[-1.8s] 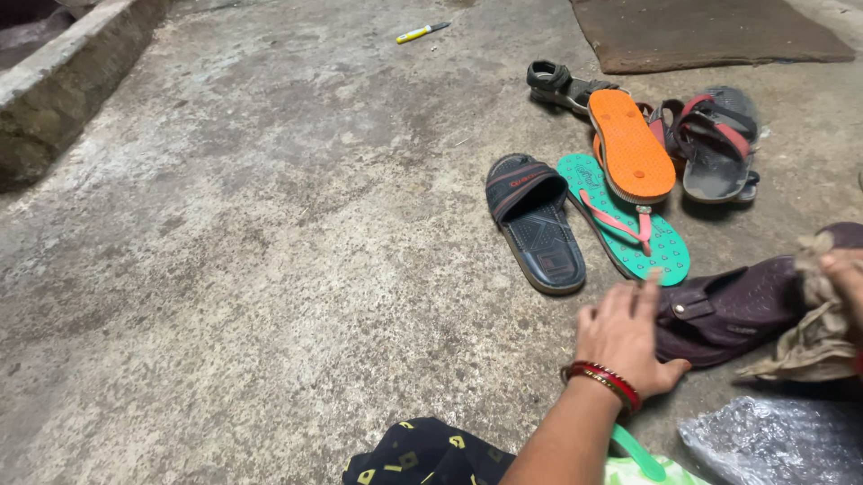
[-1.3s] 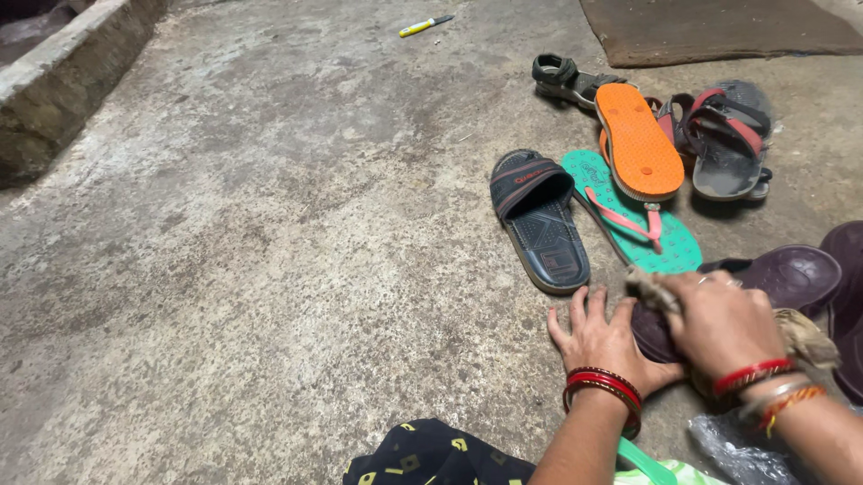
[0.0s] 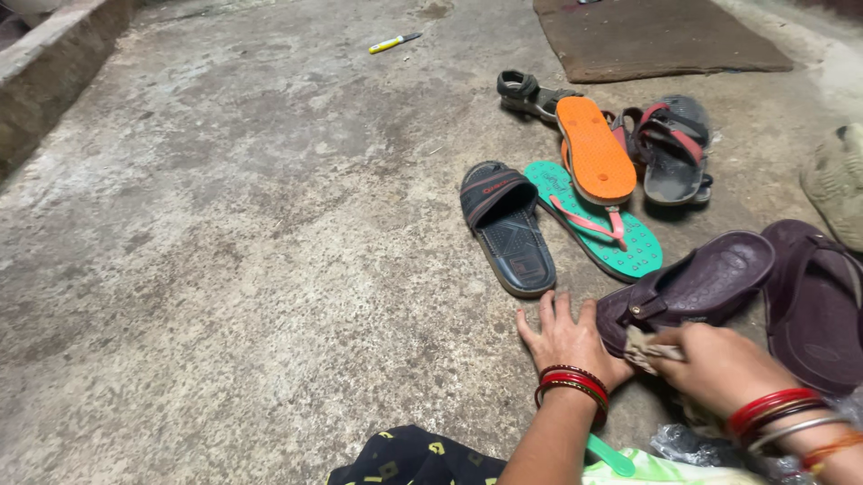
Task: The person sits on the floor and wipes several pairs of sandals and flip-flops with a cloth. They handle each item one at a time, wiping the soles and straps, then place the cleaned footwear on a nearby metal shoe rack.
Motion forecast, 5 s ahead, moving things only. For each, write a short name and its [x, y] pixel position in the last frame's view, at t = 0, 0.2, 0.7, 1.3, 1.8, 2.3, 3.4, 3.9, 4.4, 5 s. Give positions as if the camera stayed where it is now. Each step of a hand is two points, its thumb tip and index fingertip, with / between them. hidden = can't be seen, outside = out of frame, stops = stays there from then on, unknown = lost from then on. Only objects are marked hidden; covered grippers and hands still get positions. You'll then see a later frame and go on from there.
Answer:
dark purple sandal: [685, 290] [684, 301] [675, 290] [692, 290] [689, 297] [692, 291] [694, 291] [705, 309] [761, 313] [842, 301]
beige wiping cloth: [654, 353] [732, 329] [643, 269] [647, 315] [741, 305] [703, 342] [759, 376] [772, 406] stops
left hand: [649, 362]/[588, 298] [668, 365]/[605, 277] [664, 345]/[651, 305] [653, 349]/[649, 308] [669, 346]/[652, 304] [672, 349]/[654, 303] [669, 338]/[646, 297] [633, 314]/[639, 297] [669, 279]/[691, 264] [754, 225]/[768, 199]
right hand: [657, 362]/[658, 342] [731, 296]/[740, 282] [659, 274]/[653, 256] [657, 334]/[662, 311] [744, 260]/[749, 241] [703, 325]/[698, 311] [798, 334]/[798, 332] [821, 282]/[828, 287] [841, 276]/[815, 270] outside

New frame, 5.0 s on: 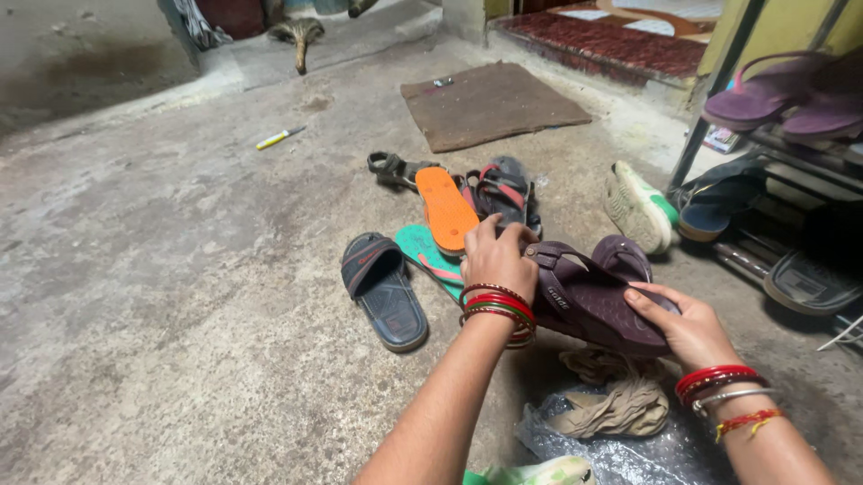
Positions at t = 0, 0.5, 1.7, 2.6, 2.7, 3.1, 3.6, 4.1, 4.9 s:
dark purple sandal: [597, 299] [678, 273] hidden hidden hidden outside outside outside outside
left hand: [523, 255]/[527, 234] [673, 274]/[625, 214] outside outside outside outside outside outside outside
right hand: [635, 296]/[627, 289] [718, 320]/[711, 307] outside outside outside outside outside outside outside

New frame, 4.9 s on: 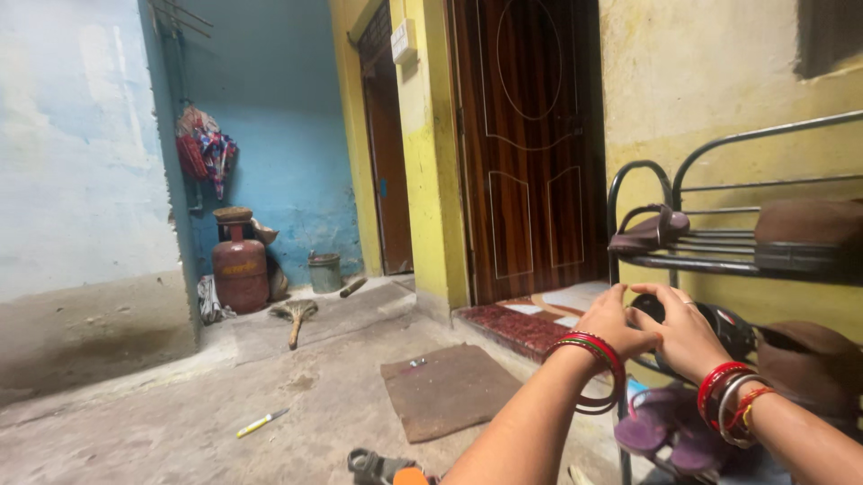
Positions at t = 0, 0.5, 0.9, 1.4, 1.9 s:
left hand: [659, 341]/[618, 283] [627, 438]/[597, 376] outside outside outside
right hand: [633, 313]/[639, 288] [632, 428]/[639, 391] outside outside outside

